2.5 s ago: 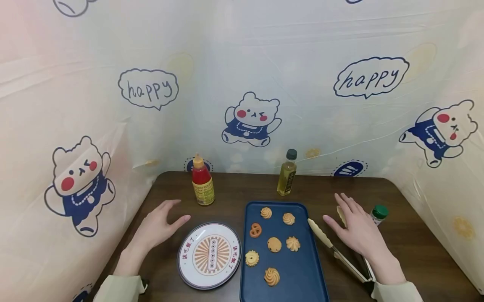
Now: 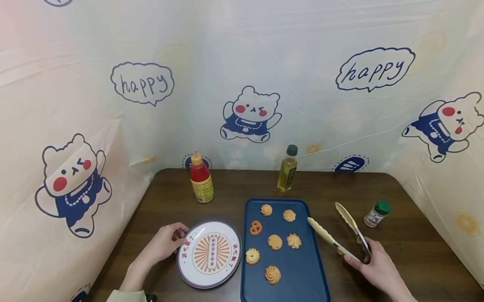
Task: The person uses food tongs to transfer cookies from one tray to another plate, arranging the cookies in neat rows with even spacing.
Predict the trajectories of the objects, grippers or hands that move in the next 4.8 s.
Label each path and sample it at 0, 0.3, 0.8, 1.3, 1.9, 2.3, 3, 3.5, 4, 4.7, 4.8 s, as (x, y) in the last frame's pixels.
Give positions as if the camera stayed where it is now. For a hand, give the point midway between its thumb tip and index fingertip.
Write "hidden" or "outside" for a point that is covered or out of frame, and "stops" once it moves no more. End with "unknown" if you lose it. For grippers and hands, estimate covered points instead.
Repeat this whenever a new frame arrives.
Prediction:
metal tongs with cream tips: (346, 245) (346, 243) (345, 236) (333, 227) (320, 226) (317, 226) (307, 221) (287, 214) (266, 213) (242, 221) (240, 222)
small swirl cookie: (289, 216) (289, 216) (289, 216) (289, 216) (289, 216) (288, 214) (278, 211) (259, 206) (238, 208) (215, 219) (213, 220)
left hand: (181, 238) (180, 238) (181, 236) (181, 235) (183, 230) stops
right hand: (349, 248) (350, 245) (349, 242) (333, 232) (321, 230) (316, 231) (306, 226) (286, 218) (264, 217) (239, 225) (237, 225)

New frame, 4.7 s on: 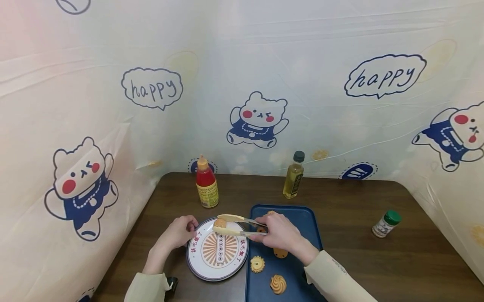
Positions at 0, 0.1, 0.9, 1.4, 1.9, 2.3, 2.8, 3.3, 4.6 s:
metal tongs with cream tips: (248, 227) (245, 228) (242, 231) (247, 226) (276, 216) (292, 222) (300, 226) (300, 226) (295, 223)
right hand: (245, 231) (242, 231) (238, 234) (246, 229) (273, 220) (290, 224) (298, 229) (298, 230) (293, 227)

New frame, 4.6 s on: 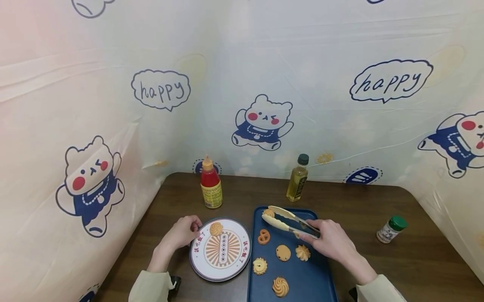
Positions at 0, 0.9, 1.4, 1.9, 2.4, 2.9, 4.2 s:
metal tongs with cream tips: (298, 226) (268, 230) (262, 232) (260, 233) (259, 233) (260, 235) (310, 242)
small swirl cookie: (268, 214) (239, 222) (233, 227) stops
right hand: (296, 229) (265, 232) (260, 236) (258, 237) (258, 238) (258, 239) (308, 246)

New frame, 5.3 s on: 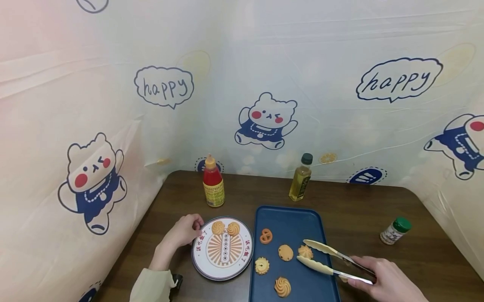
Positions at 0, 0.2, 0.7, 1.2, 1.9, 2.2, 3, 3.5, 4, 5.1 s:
metal tongs with cream tips: (341, 265) (341, 265) (341, 266) (339, 262) (312, 246) (295, 240) (253, 237) (240, 239) (235, 241) (233, 243)
star-shaped ridged cookie: (305, 253) (305, 253) (305, 252) (303, 249) (277, 239) (263, 234) (224, 239) (212, 243) (208, 244) (205, 247)
right hand: (342, 272) (343, 272) (342, 273) (341, 269) (311, 250) (295, 244) (254, 238) (239, 241) (234, 242) (232, 244)

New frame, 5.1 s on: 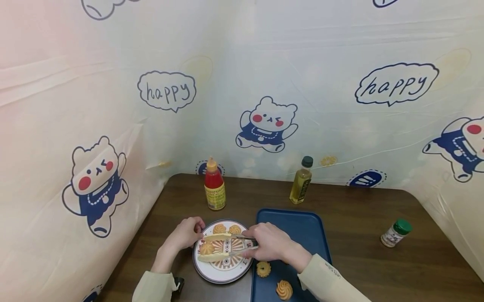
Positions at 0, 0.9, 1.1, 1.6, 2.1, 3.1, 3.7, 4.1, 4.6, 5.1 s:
metal tongs with cream tips: (234, 245) (267, 239) (282, 242) (308, 251) (316, 257) (318, 262) (316, 258) (307, 252) (292, 245) (273, 242)
round chocolate chip cookie: (287, 257) (287, 257) (287, 257) (287, 257) (287, 257) (287, 254) (284, 250) (275, 246) (260, 242) (243, 242)
right hand: (233, 246) (267, 242) (282, 245) (306, 253) (316, 261) (319, 266) (316, 261) (307, 256) (291, 249) (272, 245)

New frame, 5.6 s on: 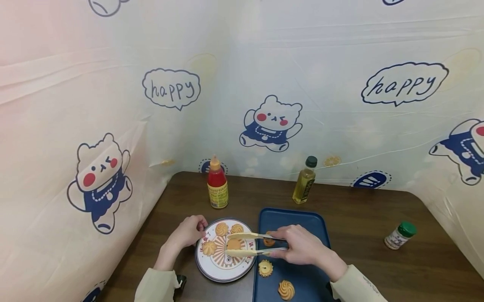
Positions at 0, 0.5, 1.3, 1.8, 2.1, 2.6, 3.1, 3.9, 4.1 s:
metal tongs with cream tips: (262, 244) (256, 246) (256, 247) (260, 241) (269, 237) (286, 236) (296, 241) (300, 243) (300, 243)
right hand: (261, 244) (255, 247) (255, 247) (261, 243) (268, 240) (285, 239) (295, 242) (300, 246) (300, 245)

